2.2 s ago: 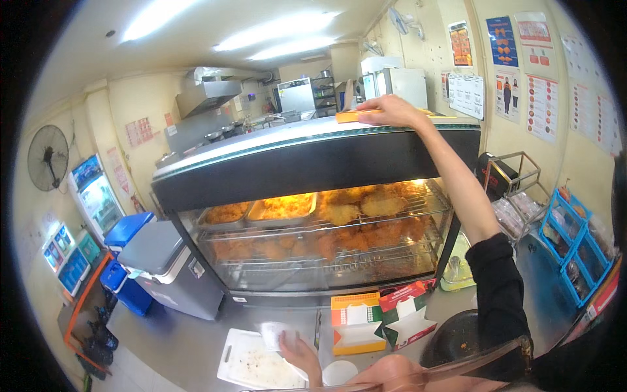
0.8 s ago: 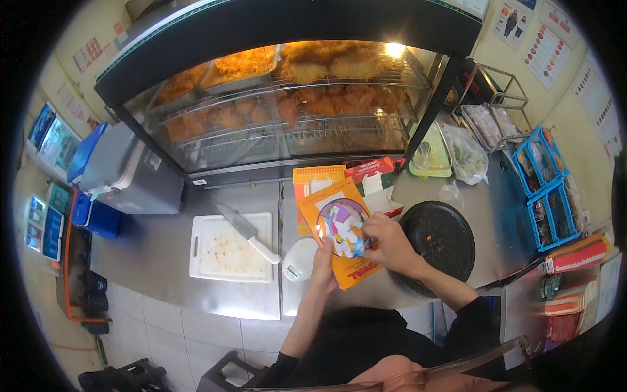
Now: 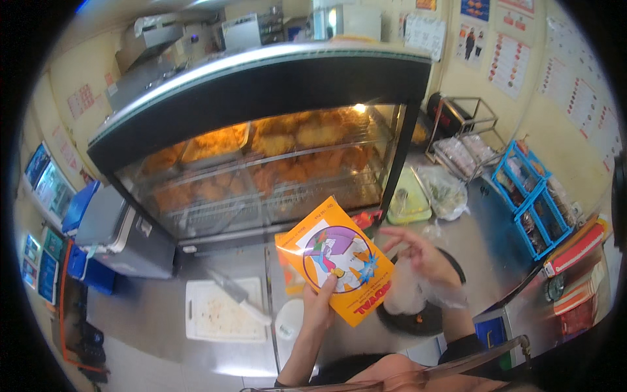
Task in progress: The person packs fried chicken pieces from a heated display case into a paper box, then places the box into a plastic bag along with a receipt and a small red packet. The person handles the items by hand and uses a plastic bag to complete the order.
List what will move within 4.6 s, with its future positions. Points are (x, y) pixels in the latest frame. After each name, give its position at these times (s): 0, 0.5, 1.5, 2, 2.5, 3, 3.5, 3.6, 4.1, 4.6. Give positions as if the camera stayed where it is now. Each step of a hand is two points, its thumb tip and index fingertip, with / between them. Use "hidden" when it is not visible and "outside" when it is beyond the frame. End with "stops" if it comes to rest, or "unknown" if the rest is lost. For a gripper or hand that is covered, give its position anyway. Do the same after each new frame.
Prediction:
white paper receipt: hidden (296, 217) (345, 309) (342, 330) (324, 312) (323, 283) (342, 310) (335, 301) (341, 284) (350, 294)
orange glove packet: (339, 260) outside hidden hidden hidden hidden hidden hidden hidden hidden
left hand: (330, 277)/(328, 263) (313, 238)/(292, 215) (351, 311)/(348, 302) (334, 313)/(331, 319) (323, 314)/(319, 316) (344, 305)/(337, 300) (358, 315)/(350, 317) (355, 315)/(349, 317) (359, 315)/(357, 311) (370, 319)/(367, 316)
right hand: (396, 262)/(388, 237) outside (370, 281)/(357, 286) (380, 290)/(365, 291) (365, 304)/(358, 306) (377, 309)/(381, 309) (379, 317)/(388, 312) (384, 311)/(390, 308) (370, 319)/(368, 316) (391, 281)/(375, 280)

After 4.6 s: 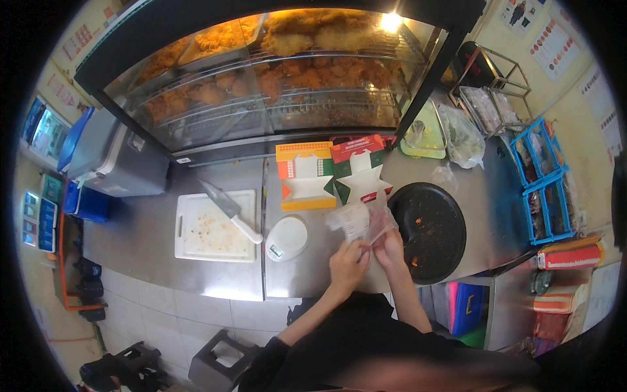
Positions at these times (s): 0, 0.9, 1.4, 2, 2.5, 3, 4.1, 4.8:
white paper receipt: (350, 220) (315, 258) (147, 301) (110, 275) (56, 225) (51, 139) (51, 125) (69, 200)
large blue cooler lid: (74, 138) (74, 138) (74, 138) (74, 138) (74, 138) (70, 135) (65, 120) (63, 154)
plain white wrapped rice ball: hidden hidden hidden hidden hidden hidden (65, 157) (113, 238)
left hand: (367, 252)/(364, 249) (334, 266)/(343, 259) (198, 313)/(194, 316) (120, 272)/(120, 272) (56, 223)/(54, 221) (57, 150)/(53, 141) (57, 133)/(55, 124) (72, 215)/(69, 205)
right hand: (395, 215)/(378, 210) (344, 264)/(318, 267) (175, 293)/(177, 281) (115, 251)/(119, 263) (64, 165)/(60, 155) (63, 140)/(58, 135) (71, 157)/(72, 153) (122, 237)/(134, 236)

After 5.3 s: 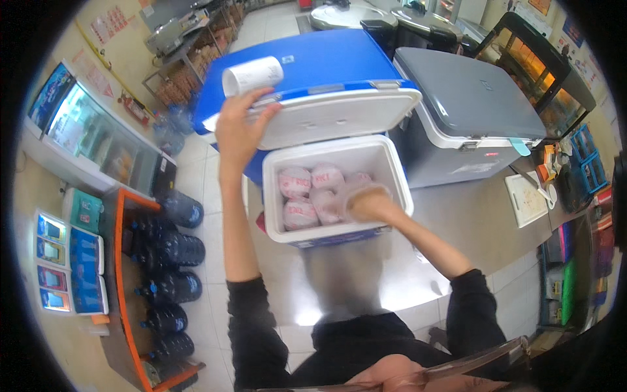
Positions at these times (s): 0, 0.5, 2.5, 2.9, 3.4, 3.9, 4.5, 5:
white paper receipt: (252, 75) (249, 134) (562, 181) (539, 168) (566, 167) (570, 167) (557, 147) (531, 123)
small blue cooler lid: (313, 111) (351, 146) hidden hidden hidden (375, 184) stops
plain white wrapped rice ball: hidden hidden (564, 183) (548, 166) (554, 167) stops
rice ball in red-printed wrapper: (357, 190) (432, 225) (547, 170) stops
left hand: (276, 106)/(269, 90) (285, 172)/(278, 143) (567, 189)/(561, 173) (548, 176)/(544, 174) (573, 177)/(570, 170) (576, 181)/(575, 180) (557, 155)/(557, 142) (535, 130)/(540, 119)
right hand: (331, 204)/(330, 198) (437, 232)/(438, 205) (563, 176)/(558, 175) (549, 164)/(547, 161) (568, 159)/(560, 157) (568, 158)/(561, 152) (572, 153)/(565, 147) (559, 150)/(554, 147)

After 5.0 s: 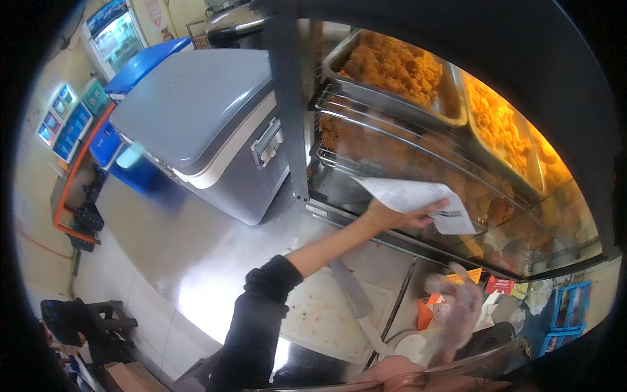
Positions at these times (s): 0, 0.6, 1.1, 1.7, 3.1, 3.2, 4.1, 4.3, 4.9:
white paper receipt: (416, 200) (465, 226) (464, 225) (413, 199) (503, 386) (497, 388) outside outside (476, 388)
sliding glass door: (411, 147) (488, 191) (496, 191) (420, 169) (386, 156) stops
fried chicken piece: hidden (352, 153) (340, 147) (430, 277) (501, 374) stops
left hand: (427, 220)/(444, 202) (438, 270)/(451, 243) (437, 268)/(449, 239) (414, 221)/(425, 194) outside/(502, 380) outside/(495, 384) outside/(485, 390) (481, 387)/(480, 381) (479, 375)/(479, 372)
right hand: (456, 294)/(454, 280) (350, 127)/(357, 130) (342, 151)/(356, 135) (461, 278)/(443, 252) (489, 342)/(499, 331) (489, 344)/(499, 333) (499, 342)/(501, 332) (493, 346)/(500, 335) (490, 349)/(503, 333)

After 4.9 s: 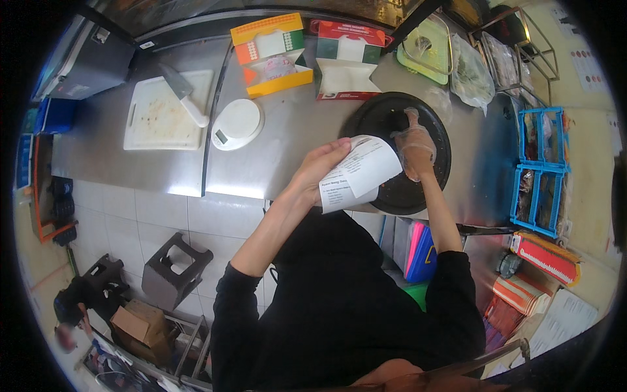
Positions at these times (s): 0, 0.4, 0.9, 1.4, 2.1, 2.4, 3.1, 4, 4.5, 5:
white paper receipt: (360, 173) (361, 175) (292, 159) (279, 148) (247, 125) (237, 124) (229, 144) (238, 129) (265, 108) (292, 89)
fried chicken piece: (412, 174) (412, 174) (412, 174) (412, 174) (412, 174) (412, 174) (412, 174) (412, 174) (401, 150) (372, 72)
black stone pestle: (410, 125) (414, 124) (431, 158) (429, 161) (422, 154) (419, 152) (434, 156) (371, 144) (374, 155) (374, 155)
left hand: (346, 143)/(354, 143) (347, 143)/(355, 143) (280, 162)/(270, 145) (265, 141)/(255, 131) (224, 128)/(215, 120) (216, 134)/(207, 125) (211, 152)/(201, 144) (215, 130)/(206, 124) (266, 109)/(262, 102) (323, 98)/(313, 93)
right hand: (397, 134)/(412, 113) (395, 135)/(408, 121) (429, 162)/(448, 150) (420, 166)/(441, 159) (408, 160)/(430, 145) (409, 158)/(430, 142) (426, 159)/(445, 148) (378, 162)/(385, 136) (399, 171)/(393, 148) (362, 86)/(370, 67)

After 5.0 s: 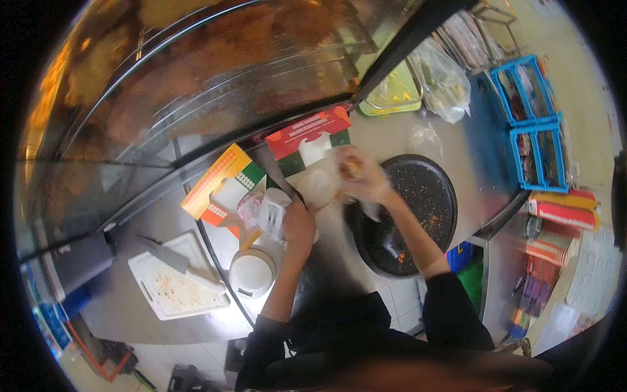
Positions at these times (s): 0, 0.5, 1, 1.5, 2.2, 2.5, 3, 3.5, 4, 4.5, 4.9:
white paper receipt: (277, 213) (275, 232) (283, 247) (303, 261) (479, 276) (507, 261) (507, 211) (490, 165) (489, 156) (506, 174) (518, 223)
plain white wrapped rice ball: (318, 184) (318, 184) (318, 184) (301, 200) (499, 252) (499, 253) (506, 259) (506, 259) (506, 259) (506, 259) hidden
red and green paper box: (313, 162) (308, 172) (308, 176) (300, 171) (508, 254) (510, 252) (507, 259) stops
fried chicken piece: (351, 169) (332, 184) (324, 186) (311, 175) (500, 266) (501, 266) (512, 269) stops
small clear sauce packet: hidden hidden hidden hidden hidden hidden hidden hidden (528, 108) (539, 186) (508, 252)
left hand: (311, 207)/(299, 204) (302, 214)/(285, 201) (306, 217)/(283, 207) (287, 228)/(268, 211) (478, 279)/(483, 270) (506, 263)/(511, 256) (508, 204)/(508, 195) (489, 161)/(486, 159) (488, 157)/(485, 152) (509, 184)/(498, 158) (520, 225)/(516, 203)
right hand: (347, 185)/(344, 159) (379, 182)/(373, 175) (339, 185)/(340, 180) (326, 160)/(329, 153) (503, 273)/(501, 274) (499, 265)/(500, 262) (537, 230)/(535, 233) (550, 96)/(549, 95) (524, 103)/(524, 104) (543, 194)/(543, 197) (507, 256)/(505, 258)

